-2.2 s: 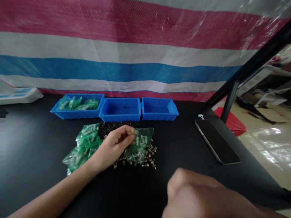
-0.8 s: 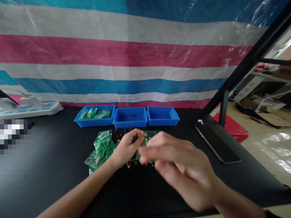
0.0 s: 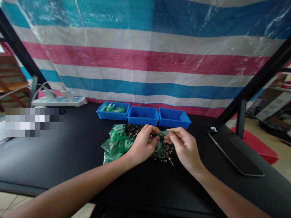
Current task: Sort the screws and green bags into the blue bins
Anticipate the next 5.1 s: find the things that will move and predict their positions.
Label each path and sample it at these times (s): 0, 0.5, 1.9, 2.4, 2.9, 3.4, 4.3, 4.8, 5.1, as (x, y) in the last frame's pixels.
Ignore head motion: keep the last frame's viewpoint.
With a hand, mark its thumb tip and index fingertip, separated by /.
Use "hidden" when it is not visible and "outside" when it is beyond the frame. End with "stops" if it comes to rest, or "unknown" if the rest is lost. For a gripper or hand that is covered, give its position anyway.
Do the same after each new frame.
small green plastic bag of parts: (162, 134) (166, 133) (169, 137) (169, 137) (170, 143) (170, 143) (168, 140) (159, 131) (154, 135)
left hand: (157, 136)/(160, 134) (165, 140)/(164, 131) (169, 147)/(172, 143) (164, 141)/(162, 146) (156, 143)/(168, 143) (159, 144)/(167, 145) (165, 133)/(165, 135) (152, 134)/(156, 126) (147, 136)/(155, 132)
right hand: (168, 131)/(166, 131) (171, 139)/(168, 135) (174, 141)/(174, 138) (175, 143)/(170, 144) (175, 143)/(167, 143) (172, 143)/(167, 139) (172, 144)/(168, 142) (167, 139)/(163, 136) (169, 138)/(167, 135)

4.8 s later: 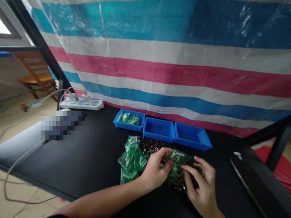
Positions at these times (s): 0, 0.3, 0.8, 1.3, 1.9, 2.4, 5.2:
small green plastic bag of parts: (178, 159) (174, 165) (179, 154) (162, 139) (163, 143) (168, 140) (160, 138)
left hand: (171, 162)/(175, 153) (165, 163)/(175, 163) (167, 158)/(179, 157) (160, 137)/(161, 137) (159, 137)/(160, 137) (165, 144)/(162, 134) (156, 139)/(157, 132)
right hand: (187, 171)/(182, 166) (189, 172)/(187, 168) (180, 153)/(179, 150) (166, 142)/(166, 144) (169, 142)/(168, 143) (168, 148)/(167, 149) unknown

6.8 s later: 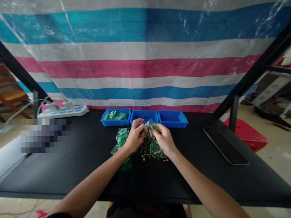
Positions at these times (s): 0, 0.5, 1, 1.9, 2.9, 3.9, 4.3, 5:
small green plastic bag of parts: (151, 128) (149, 127) (149, 123) (151, 124) (148, 126) (116, 115) hidden hidden
left hand: (144, 132)/(148, 132) (144, 126)/(145, 129) (148, 130)/(149, 129) (144, 129)/(149, 132) (142, 124)/(141, 124) (127, 116)/(129, 116) (140, 125)/(142, 125) (144, 129)/(147, 129)
right hand: (152, 128)/(150, 126) (154, 133)/(147, 132) (153, 128)/(148, 128) (154, 126)/(152, 128) (154, 133)/(149, 130) (149, 134)/(147, 136) (151, 137)/(149, 137) (158, 154)/(150, 130)

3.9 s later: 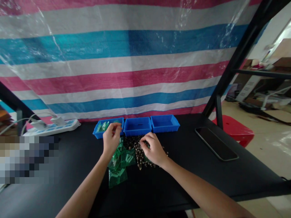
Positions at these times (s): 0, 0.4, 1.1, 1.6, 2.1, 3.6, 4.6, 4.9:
small green plastic bag of parts: (149, 156) (149, 156) (152, 152) (148, 142) (140, 133) (139, 137) (142, 142) (139, 140)
left hand: (120, 126)/(121, 125) (133, 134)/(136, 133) (137, 137)/(140, 137) (143, 139)/(144, 143) (137, 132)/(137, 137) (137, 133)/(136, 136) (142, 136)/(140, 140) (139, 135)/(137, 138)
right hand: (142, 142)/(140, 144) (144, 145)/(142, 144) (153, 161)/(143, 138) (148, 150)/(141, 129) (147, 138)/(145, 132) (147, 138)/(145, 137) (146, 141)/(144, 141) (144, 142)/(141, 140)

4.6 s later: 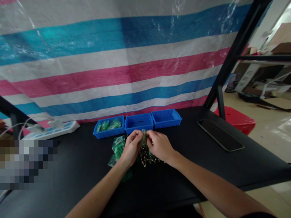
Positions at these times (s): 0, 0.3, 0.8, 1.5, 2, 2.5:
left hand: (144, 132)/(142, 136) (140, 131)/(139, 135) (144, 134)/(143, 138) (148, 137)/(147, 143) (145, 136)/(146, 140) (133, 128)/(136, 132)
right hand: (149, 138)/(146, 137) (147, 139)/(144, 136) (149, 137)/(148, 137) (148, 138)/(148, 137) (149, 138)/(145, 132) (146, 136)/(147, 128)

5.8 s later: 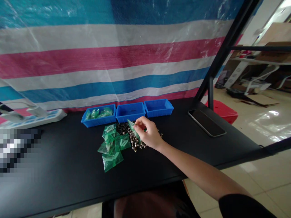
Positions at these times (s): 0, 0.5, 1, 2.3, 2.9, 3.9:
small green plastic bag of parts: (134, 129) (130, 131) (133, 128) (127, 135) (127, 133) (130, 131)
right hand: (135, 127)/(136, 128) (133, 129)/(134, 131) (137, 120)/(139, 121) (130, 138)/(129, 136) (132, 134)/(136, 134) (135, 129)/(136, 131)

